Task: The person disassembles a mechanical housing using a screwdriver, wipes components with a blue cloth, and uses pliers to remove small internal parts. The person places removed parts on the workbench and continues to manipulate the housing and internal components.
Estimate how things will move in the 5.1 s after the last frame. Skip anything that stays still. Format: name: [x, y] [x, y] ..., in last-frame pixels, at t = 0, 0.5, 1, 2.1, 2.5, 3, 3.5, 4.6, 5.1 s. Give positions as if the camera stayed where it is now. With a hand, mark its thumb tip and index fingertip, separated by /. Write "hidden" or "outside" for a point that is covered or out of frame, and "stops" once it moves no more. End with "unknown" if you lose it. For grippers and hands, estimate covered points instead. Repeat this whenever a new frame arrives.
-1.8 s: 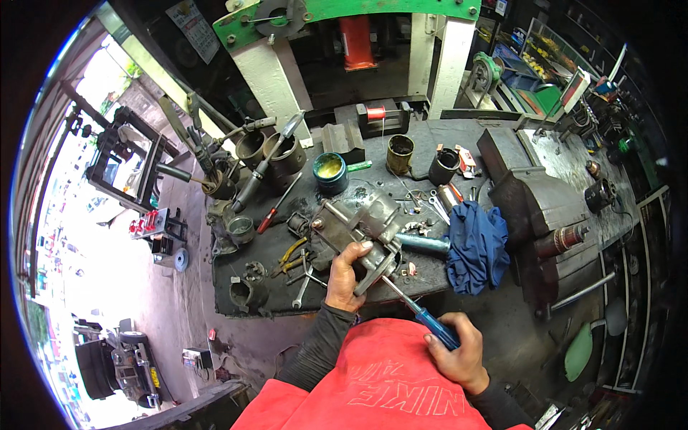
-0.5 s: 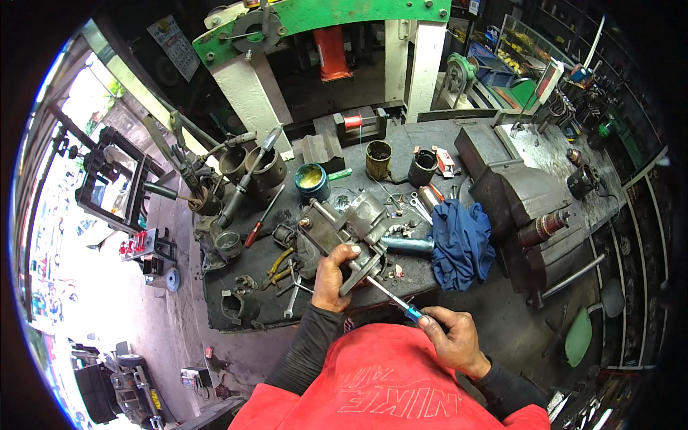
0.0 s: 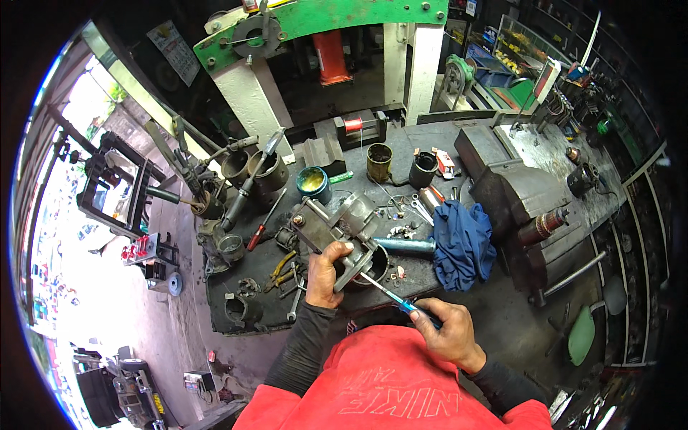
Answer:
grey metal starter motor housing: [342, 233] [342, 227] [336, 223] [379, 251] [358, 273] [345, 257] stops
blue-handled screwdriver: [406, 306] [402, 306] [398, 305] [377, 231] stops
blue cloth: [462, 245] [462, 245] [462, 245] [462, 245] [462, 245] [454, 240] [459, 230] [416, 276] [440, 297]
dark cylindrical motor casing: [423, 169] [423, 169] [423, 169] [423, 169] [423, 169] [423, 169] [423, 169] [463, 169] [463, 305]
left hand: [345, 244]/[348, 248] [344, 236]/[348, 238] [337, 235]/[341, 235] [387, 275]/[366, 244] [367, 290]/[354, 253] [308, 291]/[286, 251] [442, 209]/[440, 212] [385, 268]/[408, 248] [443, 307]/[455, 285]
right hand: [413, 317]/[417, 314] [408, 322]/[413, 302] [403, 318]/[408, 303] [410, 249]/[409, 237] [379, 302]/[372, 286] [470, 220]/[472, 228] [427, 234]/[440, 202] [480, 170]/[463, 157] [459, 319]/[455, 281]

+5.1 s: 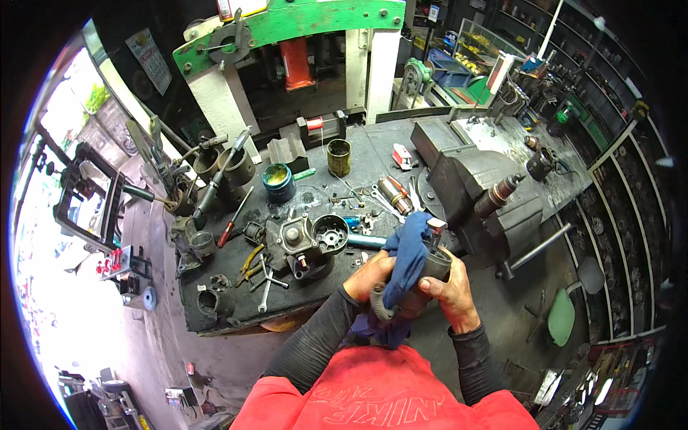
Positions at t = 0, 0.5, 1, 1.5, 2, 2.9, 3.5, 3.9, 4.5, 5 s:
blue cloth: [402, 269] [402, 311] [392, 274] [403, 299] [388, 296] [355, 318] [327, 329] [331, 324] [353, 286] [392, 306]
dark cylindrical motor casing: [426, 275] [373, 264] [375, 238] [374, 260] [374, 282] [386, 288] [384, 244] stops
metal motor armature: [394, 195] [394, 195] [394, 195] [394, 195] [394, 195] [394, 195] [394, 195] [389, 193] [392, 284] [360, 317]
left hand: [405, 277]/[416, 258] [349, 260]/[366, 251] [370, 266]/[372, 253] [360, 251]/[365, 233] [360, 265]/[377, 259] [352, 304]/[363, 300] [315, 327]/[323, 323] [327, 316]/[337, 314] [359, 278]/[377, 274] [331, 290]/[348, 284]
right hand: [421, 281]/[414, 251] [423, 333]/[416, 315] [398, 222]/[405, 227] [413, 254]/[410, 242] [423, 289]/[435, 269] [375, 311]/[393, 274] [382, 267]/[388, 233] [387, 206]/[401, 196] [402, 299]/[402, 292] [437, 314]/[425, 302]

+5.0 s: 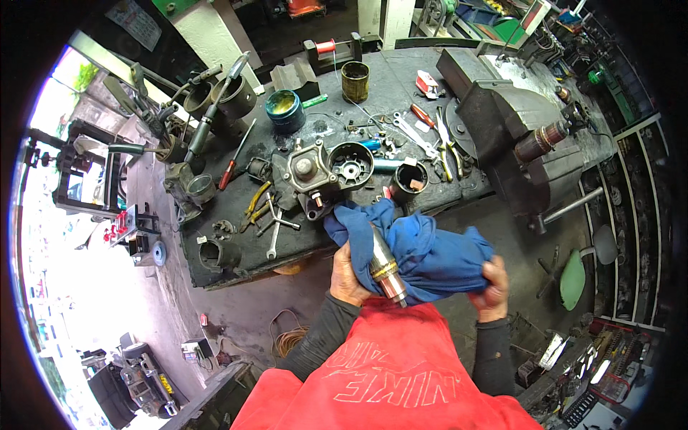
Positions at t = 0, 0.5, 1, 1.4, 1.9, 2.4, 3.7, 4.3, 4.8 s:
blue cloth: [425, 256] [385, 235] [423, 232] [430, 238] [413, 247] [384, 238] [392, 236] [376, 252] [365, 247]
metal motor armature: [384, 266] [405, 273] [434, 255] [440, 271] [461, 247] [441, 167] [407, 175] stops
claw hammer with blue handle: [382, 166] [382, 166] [382, 166] [382, 166] [382, 166] [382, 166] [382, 166] [345, 164] [348, 124]
left hand: [350, 233]/[369, 226] [380, 222]/[379, 212] [441, 221]/[437, 205] [414, 210]/[430, 215] [415, 237]/[420, 230] [388, 233]/[393, 228] [391, 222]/[394, 222] [381, 250]/[378, 251] [381, 247]/[369, 251]
right hand: [471, 267]/[457, 251] [416, 225]/[394, 228] [441, 235]/[424, 229] [469, 272]/[476, 256] [463, 260]/[466, 246] [449, 180]/[462, 167] [421, 187]/[415, 176] [369, 167]/[369, 168] [365, 131]/[370, 122]

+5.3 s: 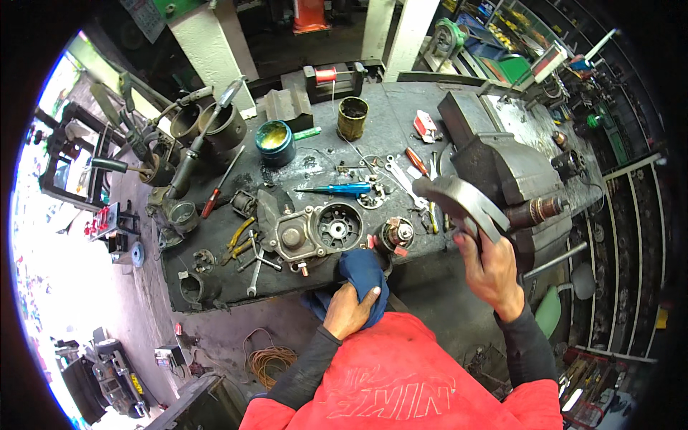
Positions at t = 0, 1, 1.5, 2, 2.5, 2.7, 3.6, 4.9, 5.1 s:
blue cloth: [361, 279] [353, 293] [355, 294] [369, 271] [386, 225] [390, 232] [221, 299] [255, 257] [255, 257]
claw hammer with blue handle: [469, 215] [442, 244] [438, 243] [444, 180] [410, 172] [414, 173] [421, 169] stops
left hand: [378, 290]/[363, 288] [367, 296]/[355, 294] [368, 294]/[356, 292] [370, 274]/[367, 260] [406, 236]/[393, 229] [407, 253]/[392, 231] [136, 317]/[128, 295] [330, 157]/[330, 151] [333, 157]/[332, 154]
right hand: [459, 235]/[462, 216] [437, 261]/[454, 253] [433, 260]/[448, 254] [436, 193]/[446, 192] [410, 172]/[413, 162] [409, 173]/[414, 156] [365, 171]/[359, 168] [365, 165]/[369, 161] [401, 163]/[399, 157]

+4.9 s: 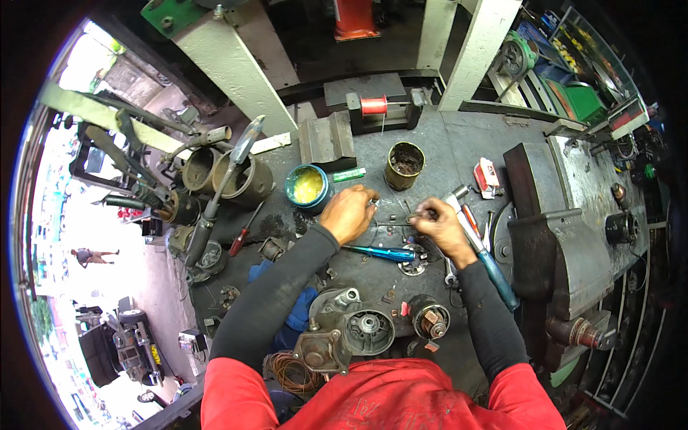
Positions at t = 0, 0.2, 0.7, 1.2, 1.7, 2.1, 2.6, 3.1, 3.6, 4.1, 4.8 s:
round metal brush holder plate: [413, 260] [413, 260] [413, 260] [413, 260] [413, 260] [413, 260] [413, 260] [438, 258] [487, 295] [397, 374] [426, 354]
small metal springs: hidden hidden [358, 223] [302, 256] [391, 391] [395, 379] [397, 371] [382, 382] [398, 357] hidden hidden
left hand: [373, 209]/[374, 200] [377, 203]/[376, 198] [364, 218]/[367, 218] [292, 244]/[311, 236] [370, 374]/[405, 372] [415, 333]/[442, 331] [396, 360]/[413, 348] [379, 367]/[395, 360] [399, 336]/[420, 332] [391, 338]/[411, 346] [409, 321]/[434, 320]
right hand: [412, 222]/[417, 217] [453, 229]/[451, 219] [433, 236]/[432, 229] [404, 219]/[397, 213] [432, 351]/[422, 331] [433, 387]/[421, 372] [422, 272]/[421, 243] [439, 269]/[439, 234] [463, 305]/[483, 267] [399, 385]/[406, 360] [460, 359]/[459, 352]

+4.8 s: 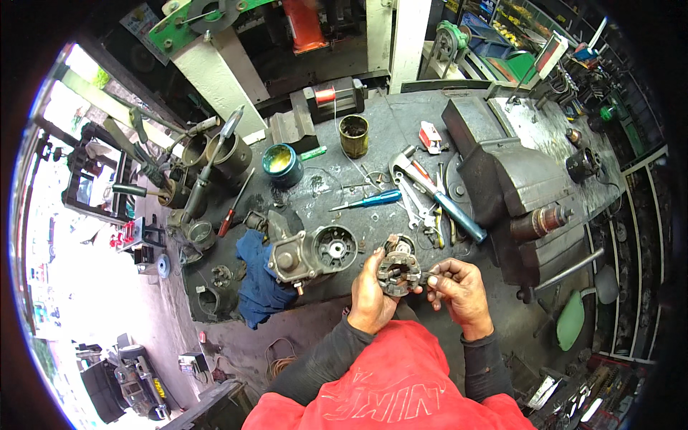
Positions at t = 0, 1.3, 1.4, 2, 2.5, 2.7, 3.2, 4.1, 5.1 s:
round metal brush holder plate: [397, 274] [407, 262] [393, 277] [329, 336] [339, 331] [329, 335] [330, 327] [357, 305] [357, 338]
yellow-handled long-nose pliers: [441, 210] [441, 210] [441, 210] [441, 210] [441, 210] [441, 210] [441, 210] [434, 198] [451, 325]
left hand: [375, 249]/[399, 248] [398, 217]/[428, 214] [372, 248]/[407, 250] [306, 325]/[328, 323] [317, 321]/[335, 319] [310, 322]/[325, 322] [312, 313]/[329, 313] [341, 278]/[366, 283] [347, 310]/[374, 314]
right hand: [432, 277]/[430, 273] [442, 190]/[440, 182] [445, 191]/[443, 184] [431, 257]/[428, 251] [397, 257]/[392, 250] [379, 234]/[374, 229] [455, 228]/[456, 206] [438, 216]/[442, 212] [441, 340]/[447, 328]

